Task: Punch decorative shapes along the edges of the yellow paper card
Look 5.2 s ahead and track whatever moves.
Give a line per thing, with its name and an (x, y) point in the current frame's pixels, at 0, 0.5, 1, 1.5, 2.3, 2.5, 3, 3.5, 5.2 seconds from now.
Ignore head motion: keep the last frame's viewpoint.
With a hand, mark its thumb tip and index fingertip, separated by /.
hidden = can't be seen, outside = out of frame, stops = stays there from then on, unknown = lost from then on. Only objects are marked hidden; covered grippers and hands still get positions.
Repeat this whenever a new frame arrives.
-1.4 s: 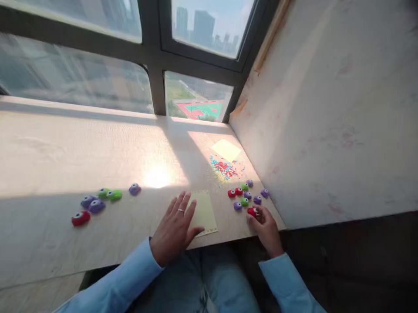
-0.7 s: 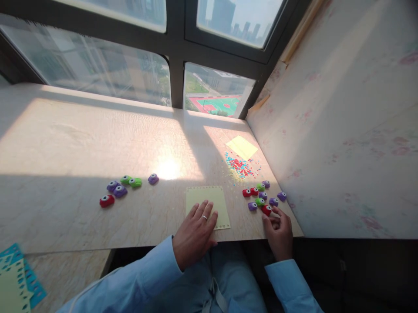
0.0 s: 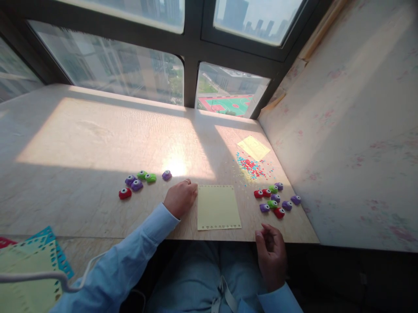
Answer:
left hand: (195, 191)/(194, 192) (196, 185)/(194, 189) (193, 183)/(193, 185) (198, 186)/(196, 188) (196, 187)/(196, 189) (196, 188)/(195, 190) (203, 181)/(199, 185) (222, 195)/(218, 194) (222, 197)/(220, 196)
right hand: (258, 232)/(261, 226) (251, 235)/(253, 228) (250, 239)/(252, 231) (246, 240)/(248, 232) (244, 241)/(246, 233) (244, 241)/(245, 233) (243, 239)/(245, 231) (233, 213)/(233, 208) (254, 203)/(251, 208)

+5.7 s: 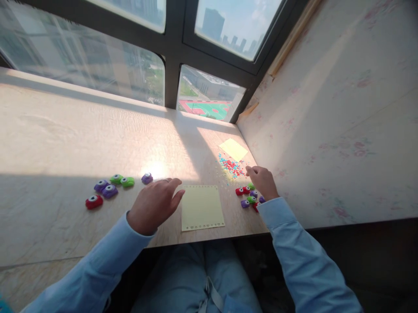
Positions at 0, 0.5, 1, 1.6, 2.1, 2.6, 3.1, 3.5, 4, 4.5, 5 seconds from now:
green craft punch: (127, 183) (127, 183) (127, 183) (150, 183) (163, 192) (155, 187) (157, 188) (159, 190) (161, 194) (168, 194) (176, 197)
left hand: (184, 190)/(181, 188) (133, 182)/(128, 176) (124, 187)/(127, 182) (151, 181)/(142, 186) (168, 192)/(157, 196) (162, 187)/(150, 189) (163, 188)/(152, 189) (164, 190)/(154, 192) (165, 193)/(157, 193) (171, 195)/(163, 197) (179, 202)/(173, 194)

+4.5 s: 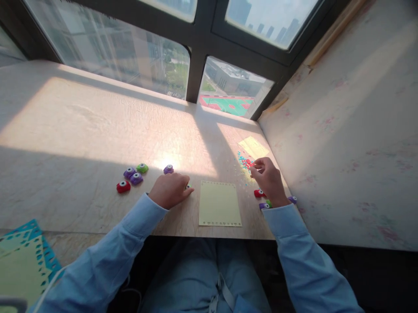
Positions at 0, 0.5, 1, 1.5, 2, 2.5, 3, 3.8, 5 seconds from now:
yellow paper card with punched edges: (219, 203) (219, 203) (219, 203) (225, 202) (221, 202) (222, 204) (226, 205) (232, 214) (223, 212)
green craft punch: (187, 187) (195, 190) (199, 191) (201, 192) (202, 193) (199, 188) (200, 187) (200, 187) (203, 189)
left hand: (191, 189)/(182, 189) (198, 196)/(191, 187) (198, 196)/(200, 190) (202, 198)/(201, 189) (206, 199)/(206, 190) (202, 192)/(199, 183) (221, 200)/(211, 208) (198, 188)/(204, 183) (197, 188)/(206, 185)
right hand: (249, 168)/(251, 167) (266, 169)/(274, 159) (249, 209)/(247, 201) (251, 202)/(245, 200) (223, 208)/(224, 197) (213, 222)/(208, 213) (223, 224)/(218, 215) (245, 206)/(241, 211) (236, 202)/(235, 211)

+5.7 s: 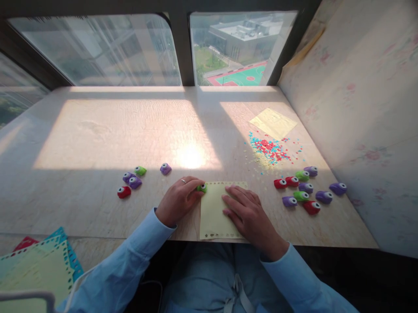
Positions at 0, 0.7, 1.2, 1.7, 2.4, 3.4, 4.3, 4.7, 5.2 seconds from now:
green craft punch: (202, 188) (203, 189) (203, 188) (202, 189) (202, 190) (203, 192) (201, 192) (189, 184) (238, 211)
left hand: (201, 191)/(206, 184) (202, 193)/(204, 185) (203, 192)/(205, 186) (203, 193)/(204, 185) (207, 177)/(201, 175) (211, 185)/(200, 184) (211, 185)/(200, 184) (195, 185)/(191, 184) (251, 216)/(238, 213)
right hand: (227, 209)/(222, 199) (228, 207)/(222, 196) (229, 206)/(222, 197) (236, 204)/(229, 194) (251, 195)/(245, 193) (250, 196)/(244, 195) (244, 202)/(237, 201) (248, 202)/(240, 200) (260, 224)/(244, 210)

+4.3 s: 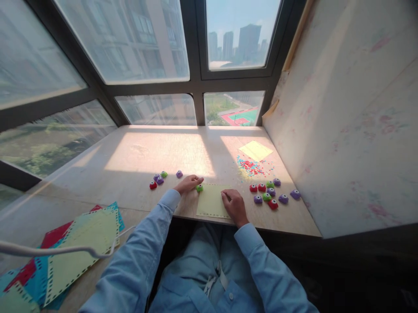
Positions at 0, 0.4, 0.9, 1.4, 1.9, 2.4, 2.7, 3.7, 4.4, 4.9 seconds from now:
green craft punch: (199, 188) (192, 181) (216, 192) (232, 193) (238, 189) (237, 187) (236, 187) (235, 187) (232, 187) (231, 189)
left hand: (205, 182)/(200, 184) (195, 178)/(194, 182) (221, 192)/(216, 193) (227, 202)/(229, 196) (230, 203)/(226, 185) (229, 203)/(225, 185) (228, 201)/(224, 186) (226, 199)/(224, 185) stops
right hand: (224, 193)/(221, 195) (226, 192)/(222, 193) (225, 197)/(221, 194) (229, 193)/(231, 190) (238, 192)/(234, 186) (239, 188)/(233, 184) (239, 189)/(231, 184) (238, 189)/(231, 184) (231, 189)/(232, 185) (232, 189)/(231, 186)

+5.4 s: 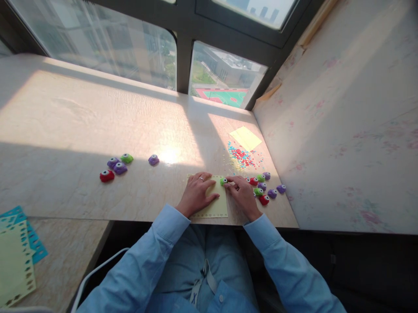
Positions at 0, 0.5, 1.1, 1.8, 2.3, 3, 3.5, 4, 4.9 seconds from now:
green craft punch: (223, 181) (223, 182) (223, 183) (224, 182) (224, 182) (226, 181) (227, 182) (252, 175) (275, 203)
right hand: (227, 183)/(224, 180) (227, 183)/(224, 181) (226, 181)/(227, 177) (224, 180)/(228, 176) (225, 182)/(225, 177) (227, 179)/(226, 178) (228, 183)/(227, 177) (252, 175)/(252, 174) (275, 203)/(273, 199)

